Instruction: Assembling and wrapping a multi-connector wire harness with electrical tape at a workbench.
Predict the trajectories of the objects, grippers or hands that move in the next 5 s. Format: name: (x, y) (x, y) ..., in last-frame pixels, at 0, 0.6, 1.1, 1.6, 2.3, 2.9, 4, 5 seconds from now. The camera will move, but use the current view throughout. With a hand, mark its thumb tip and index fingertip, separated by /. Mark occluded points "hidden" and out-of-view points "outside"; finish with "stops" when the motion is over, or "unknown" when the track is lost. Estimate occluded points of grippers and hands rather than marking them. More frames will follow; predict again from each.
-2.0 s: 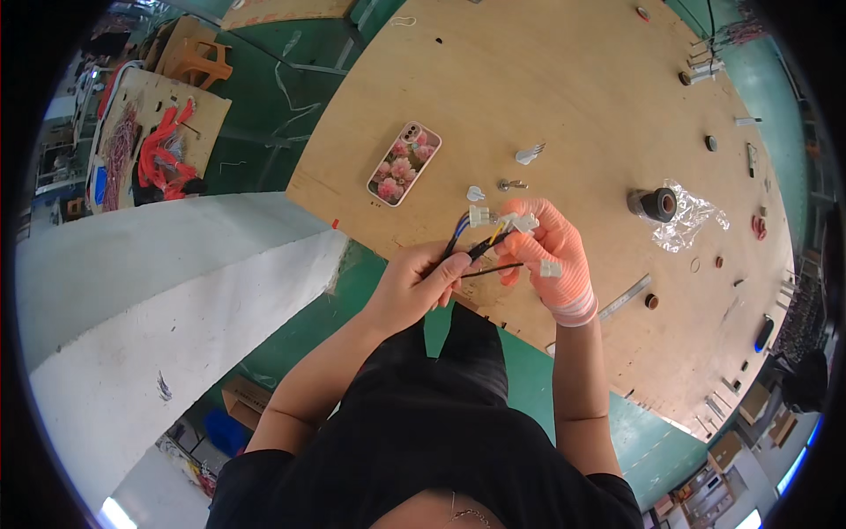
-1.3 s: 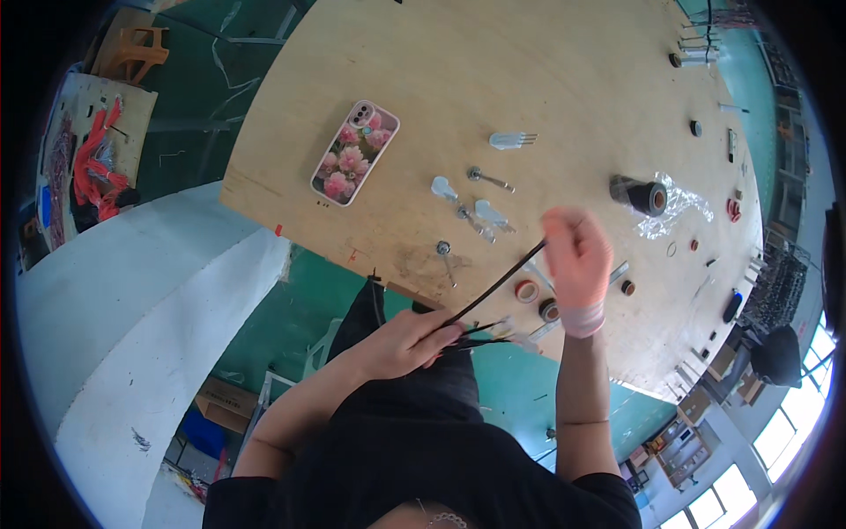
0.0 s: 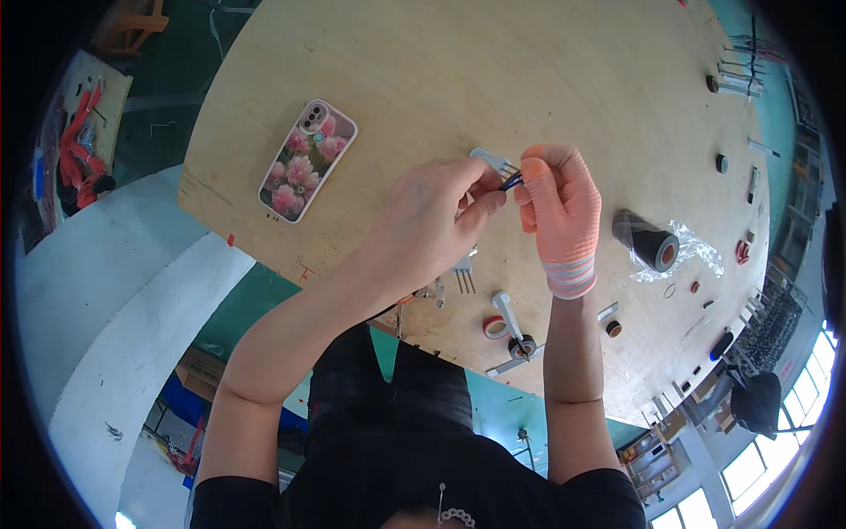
black wire harness with white connectors: (443, 258) (427, 265) (432, 267) (406, 315) (409, 311) (416, 300) (399, 298) (426, 275)
left hand: (500, 201)/(490, 192) (504, 180)/(498, 181) (404, 268)/(395, 250) (407, 306)/(419, 314) (425, 325)/(425, 307) (427, 311)/(416, 306) (411, 311)/(397, 304) (420, 293)/(409, 296)
right hand: (525, 163)/(520, 166) (532, 162)/(523, 168) (500, 246)/(502, 216) (495, 350)/(497, 307) (468, 334)/(476, 304) (468, 349)/(466, 329) (456, 367)/(445, 372) (511, 203)/(501, 195)

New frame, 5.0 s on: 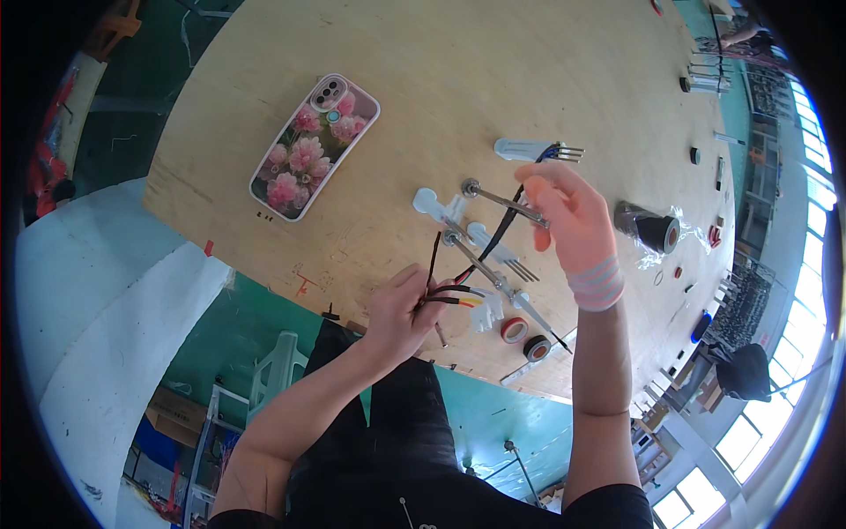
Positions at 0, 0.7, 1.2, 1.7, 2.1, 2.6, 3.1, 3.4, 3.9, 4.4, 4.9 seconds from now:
black wire harness with white connectors: (468, 271) (475, 264) (473, 264) (498, 240) (501, 231) (510, 236) (510, 238) (510, 242) (506, 241) (486, 258) (486, 261)
left hand: (443, 299)/(430, 303) (467, 314)/(476, 300) (438, 255)/(437, 245) (484, 289)/(475, 251) (477, 286)/(454, 260) (496, 252)/(509, 227) (463, 234)/(472, 220) (462, 225)/(463, 217) (458, 210)/(451, 200) (448, 304)/(446, 262) (485, 299)/(487, 294)
right hand: (556, 187)/(541, 182) (502, 309)/(507, 290) (481, 251)/(494, 240) (482, 282)/(496, 250) (470, 280)/(483, 240) (502, 266)/(510, 256) (461, 262)/(475, 246) (465, 266)/(481, 245) (453, 258)/(464, 245) (521, 293)/(525, 251) (528, 298)/(521, 272)

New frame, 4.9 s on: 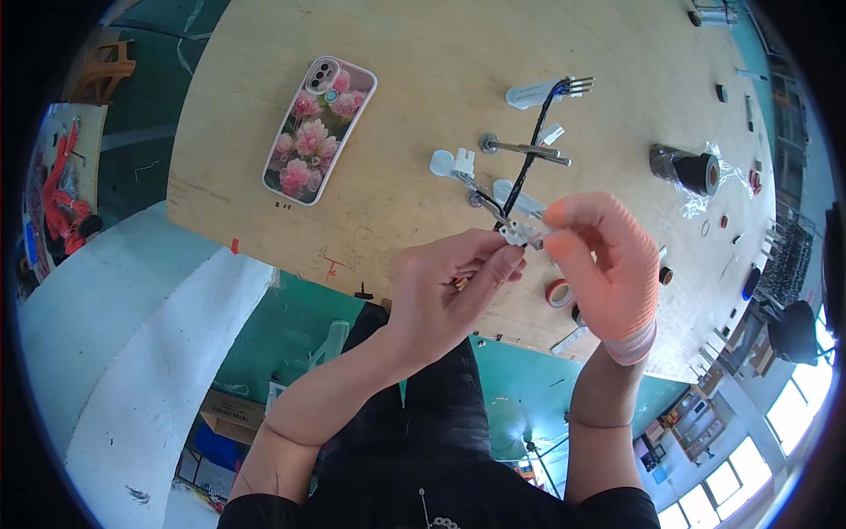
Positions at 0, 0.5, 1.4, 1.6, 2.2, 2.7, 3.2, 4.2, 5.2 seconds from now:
black wire harness with white connectors: (505, 214) (505, 219) (505, 214) (506, 215) (503, 213) (505, 213) (502, 215) (484, 208) (489, 201)
black electrical tape roll: (579, 315) (579, 315) (579, 315) (579, 315) (579, 315) (579, 315) (579, 315) (579, 315) (540, 314)
left hand: (513, 258)/(516, 253) (529, 271)/(530, 301) (498, 261)/(498, 242) (489, 255)/(489, 240) (490, 266)/(489, 252) (502, 249)/(496, 243) (484, 239)/(478, 234) (492, 238)/(472, 243) (490, 230)/(488, 235)
right hand: (561, 253)/(548, 224) (558, 270)/(542, 246) (558, 249)/(543, 260) (540, 238)/(525, 246) (539, 279)/(555, 236) (572, 237)/(578, 228) (548, 243)/(552, 248) (444, 259)/(423, 258) (559, 339)/(530, 290)

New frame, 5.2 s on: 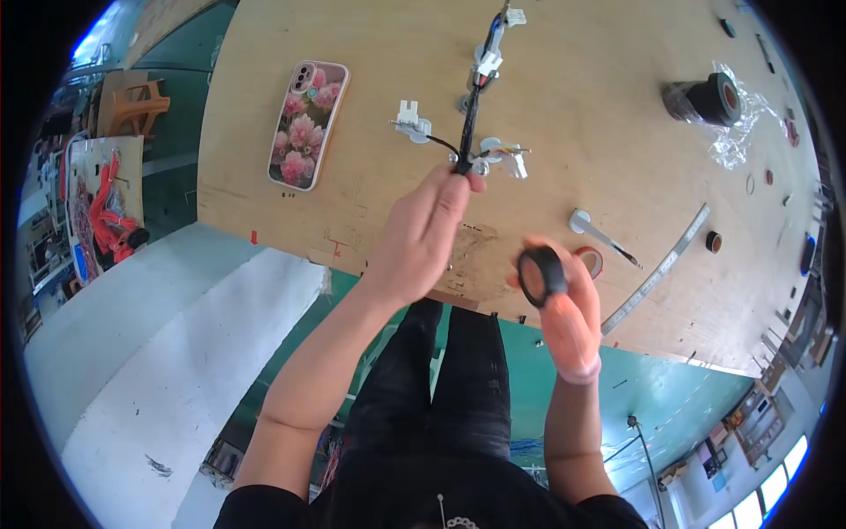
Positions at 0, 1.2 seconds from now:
black wire harness with white connectors: (464, 156) (480, 167)
black electrical tape roll: (541, 275) (518, 223)
left hand: (466, 184)/(475, 195) (463, 203)/(471, 204)
right hand: (569, 306)/(539, 256) (514, 249)/(533, 224)

